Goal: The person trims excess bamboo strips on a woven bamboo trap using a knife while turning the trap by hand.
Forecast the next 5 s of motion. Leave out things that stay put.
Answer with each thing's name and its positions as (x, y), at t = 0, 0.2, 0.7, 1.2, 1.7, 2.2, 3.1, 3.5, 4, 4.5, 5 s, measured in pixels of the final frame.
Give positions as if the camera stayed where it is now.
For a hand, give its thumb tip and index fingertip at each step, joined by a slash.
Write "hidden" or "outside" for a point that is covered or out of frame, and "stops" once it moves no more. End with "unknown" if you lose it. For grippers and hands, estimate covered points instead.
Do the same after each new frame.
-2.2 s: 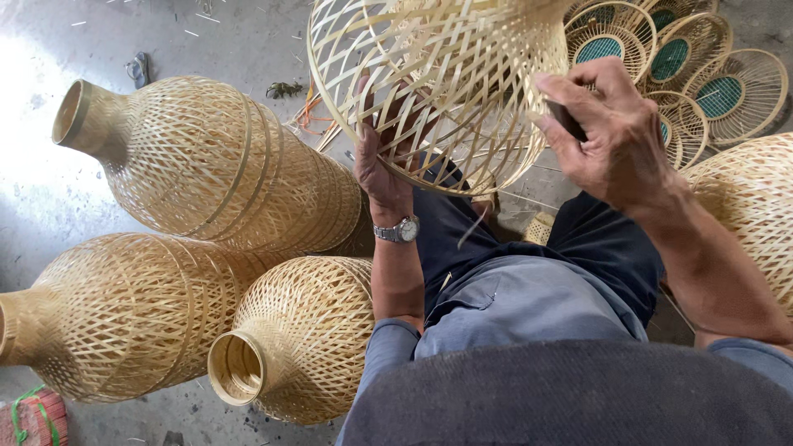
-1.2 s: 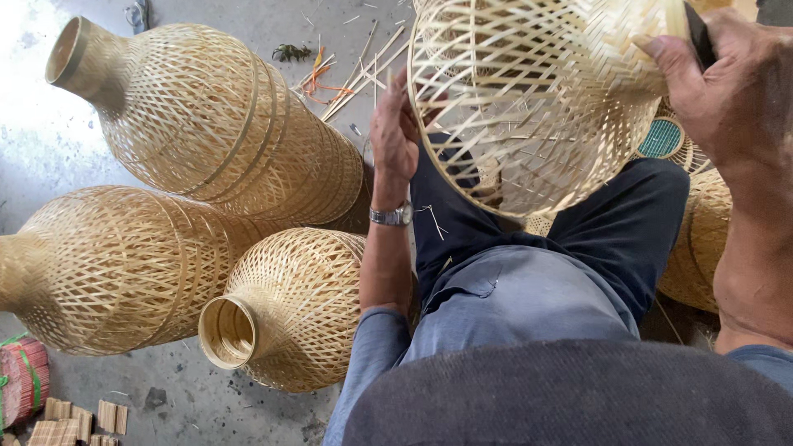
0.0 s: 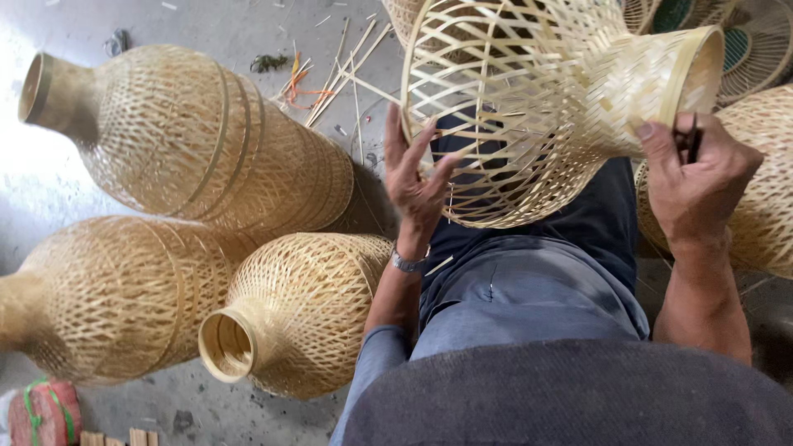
open-weave bamboo trap: (545, 99) (552, 104) (538, 112) (544, 120) (544, 124) (555, 126) (547, 123) (549, 128) (556, 129) (552, 128) (559, 125)
wooden-handled knife: (691, 141) (706, 156) (669, 201) (588, 194) (590, 201) (596, 203) (605, 164) (637, 158) (654, 155) (653, 144) (666, 151)
left hand: (458, 156)/(434, 125) (380, 126)/(401, 83) (436, 151)/(479, 116) (447, 165)/(474, 124) (441, 182)/(464, 131) (457, 190)/(469, 117) (439, 190)/(456, 123) (445, 195)/(469, 123) (452, 196)/(471, 125) (432, 180)/(461, 124) (437, 181)/(458, 113)
right hand: (645, 129)/(660, 146) (658, 139)/(674, 151) (613, 201)/(609, 163) (539, 198)/(525, 153) (538, 211)/(524, 160) (545, 211)/(532, 146) (524, 164)/(513, 106) (537, 168)/(517, 98) (518, 168)/(493, 102) (539, 147)/(486, 115) (565, 153)/(502, 109)

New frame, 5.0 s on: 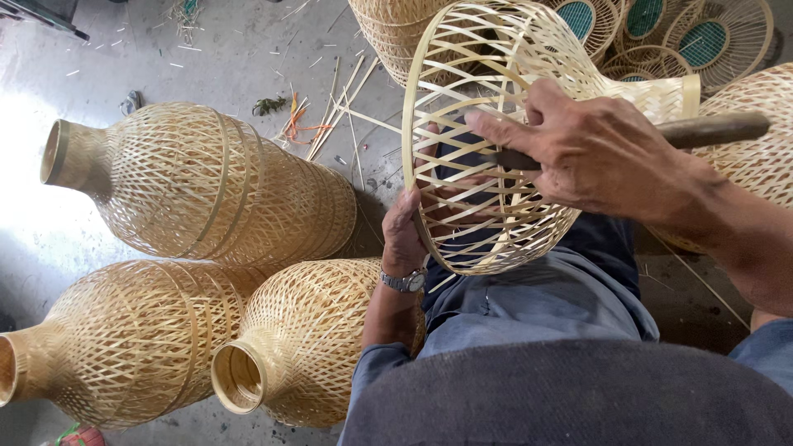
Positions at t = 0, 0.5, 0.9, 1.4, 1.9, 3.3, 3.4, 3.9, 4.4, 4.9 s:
open-weave bamboo trap: (527, 129) (501, 135) (509, 119) (504, 116) (506, 113) (482, 118) (481, 117) (489, 119) (485, 118) (491, 116)
wooden-handled knife: (626, 141) (608, 123) (608, 174) (530, 148) (529, 137) (525, 139) (524, 141) (530, 138) (525, 133) (645, 106)
left hand: (417, 192)/(436, 129) (381, 166)/(407, 133) (375, 125)/(408, 93) (383, 117)/(417, 85) (387, 117)/(418, 89) (367, 125)/(404, 100) (368, 130)/(408, 102) (375, 131)/(416, 103) (389, 142)/(420, 112) (390, 135)/(423, 108)
right hand: (536, 154)/(470, 120) (567, 127)/(572, 71) (530, 183)/(523, 135) (498, 158)/(490, 127) (499, 147)/(496, 134) (501, 151)/(499, 128) (499, 149)/(500, 133) (495, 143)/(498, 138) (498, 142)/(499, 139) (515, 146)/(507, 79)

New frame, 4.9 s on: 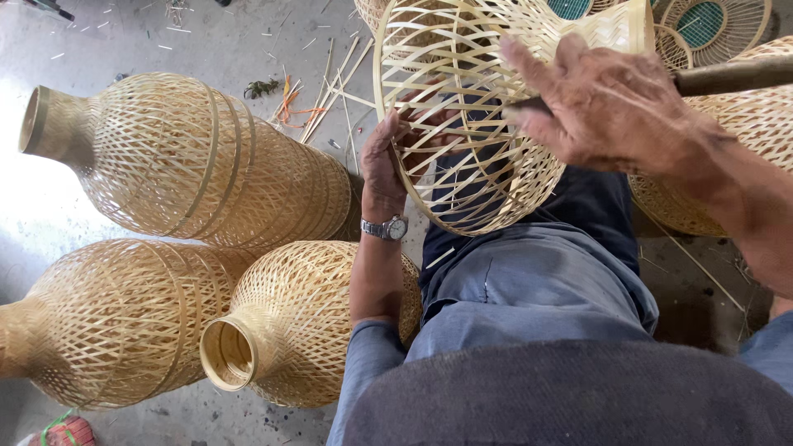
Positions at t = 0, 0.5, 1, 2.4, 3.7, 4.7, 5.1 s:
wooden-handled knife: (657, 87) (652, 66) (650, 67) (567, 86) (585, 132) stops
left hand: (390, 114)/(425, 87) (395, 108)/(428, 84) (398, 110)/(437, 82) (387, 105)/(423, 83) (386, 111)/(440, 93) (387, 115)/(432, 99) (388, 118)/(433, 104)
right hand: (520, 128)/(515, 58) (516, 122)/(475, 92) (517, 107)/(469, 111) (542, 106)/(543, 65) (526, 139)/(516, 113) (523, 134)/(517, 113) (512, 143)/(492, 118)

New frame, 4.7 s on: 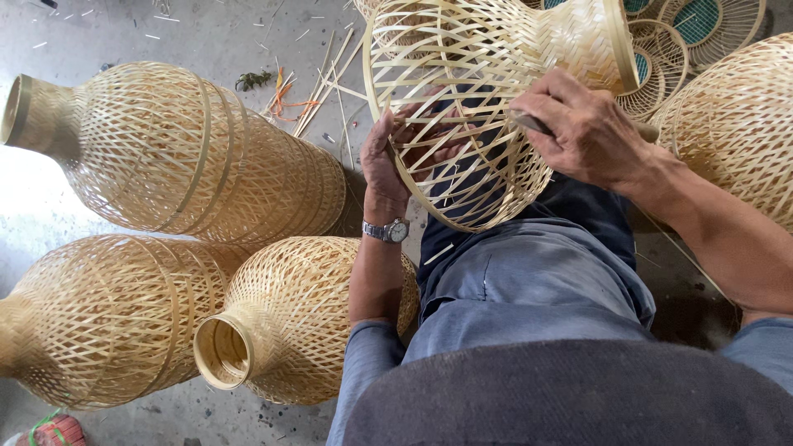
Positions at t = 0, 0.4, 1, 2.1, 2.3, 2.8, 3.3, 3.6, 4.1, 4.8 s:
open-weave bamboo trap: (483, 93) (481, 93) (478, 95) (478, 93) (478, 93) (476, 93) (476, 92) (477, 90) (474, 92) (463, 93)
wooden-handled knife: (576, 128) (576, 126) (583, 112) (579, 110) (574, 111) (567, 114) (555, 122) (555, 118) (559, 116) (577, 113)
left hand: (381, 111)/(427, 95) (383, 114)/(428, 100) (385, 112)/(439, 89) (384, 111)/(434, 87) (387, 116)/(426, 84) (384, 114)/(424, 75) (382, 116)/(430, 77) (382, 116)/(426, 84) (385, 124)/(434, 94) (363, 118)/(390, 115)
right hand: (518, 130)/(513, 109) (507, 139)/(487, 114) (509, 118)/(489, 107) (506, 114)/(493, 101) (506, 112)/(493, 102) (498, 116)/(485, 100) (498, 128)/(484, 99) (497, 130)/(478, 107) (495, 124)/(478, 110) (517, 126)/(498, 109)

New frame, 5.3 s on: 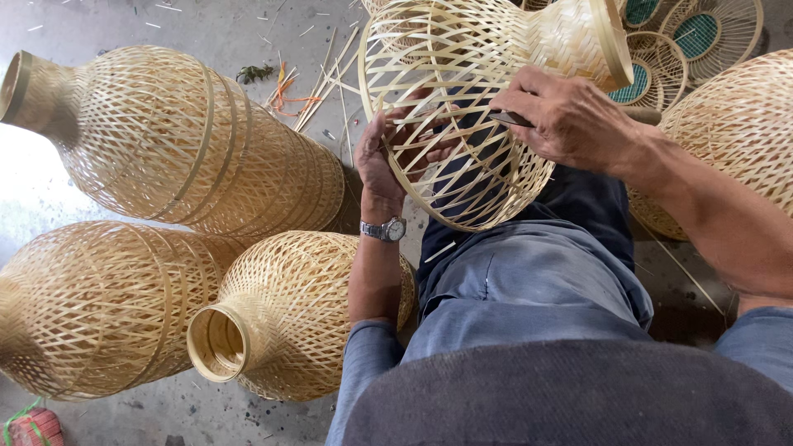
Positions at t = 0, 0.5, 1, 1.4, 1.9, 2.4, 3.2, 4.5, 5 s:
open-weave bamboo trap: (477, 94) (480, 94) (479, 95) (481, 94) (485, 94) (483, 95) (488, 95) (462, 100) (479, 96)
wooden-handled knife: (570, 118) (555, 120) (542, 120) (529, 121) (530, 119) (566, 104) (519, 113) (592, 49) (586, 53)
left hand: (375, 115)/(405, 114) (380, 115)/(424, 99) (383, 120)/(427, 84) (385, 118)/(426, 83) (390, 119)/(428, 87) (390, 120)/(428, 85) (393, 119)/(436, 84) (350, 121)/(396, 97) (434, 136)/(427, 121)
right hand: (511, 133)/(497, 110) (497, 132)/(485, 115) (494, 138)/(471, 114) (493, 139)/(469, 114) (496, 130)/(476, 119) (496, 135)/(475, 118) (505, 131)/(495, 123) (557, 74)/(570, 59) (551, 73)/(579, 74)

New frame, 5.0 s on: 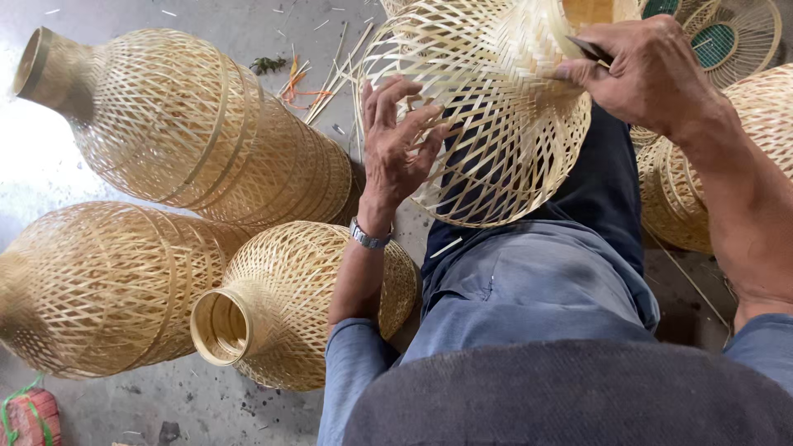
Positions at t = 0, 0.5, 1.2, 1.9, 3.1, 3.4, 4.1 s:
open-weave bamboo trap: (489, 93) (508, 81) (506, 77) (500, 75) (538, 47) (561, 10) outside
wooden-handled knife: (597, 53) (680, 80) (690, 91) (685, 99) (710, 33) (732, 13) outside
left hand: (443, 131)/(438, 116) (456, 135)/(451, 123) (453, 120)/(439, 128) (448, 120)/(441, 118) (406, 92)/(400, 74) (449, 77)/(419, 52) (450, 23)/(461, 18)
right hand: (562, 72)/(590, 74) (572, 81)/(604, 71) (590, 84)/(607, 72) (568, 89)/(604, 77) (670, 65)/(691, 49) (682, 14)/(715, 37) outside/(735, 16)

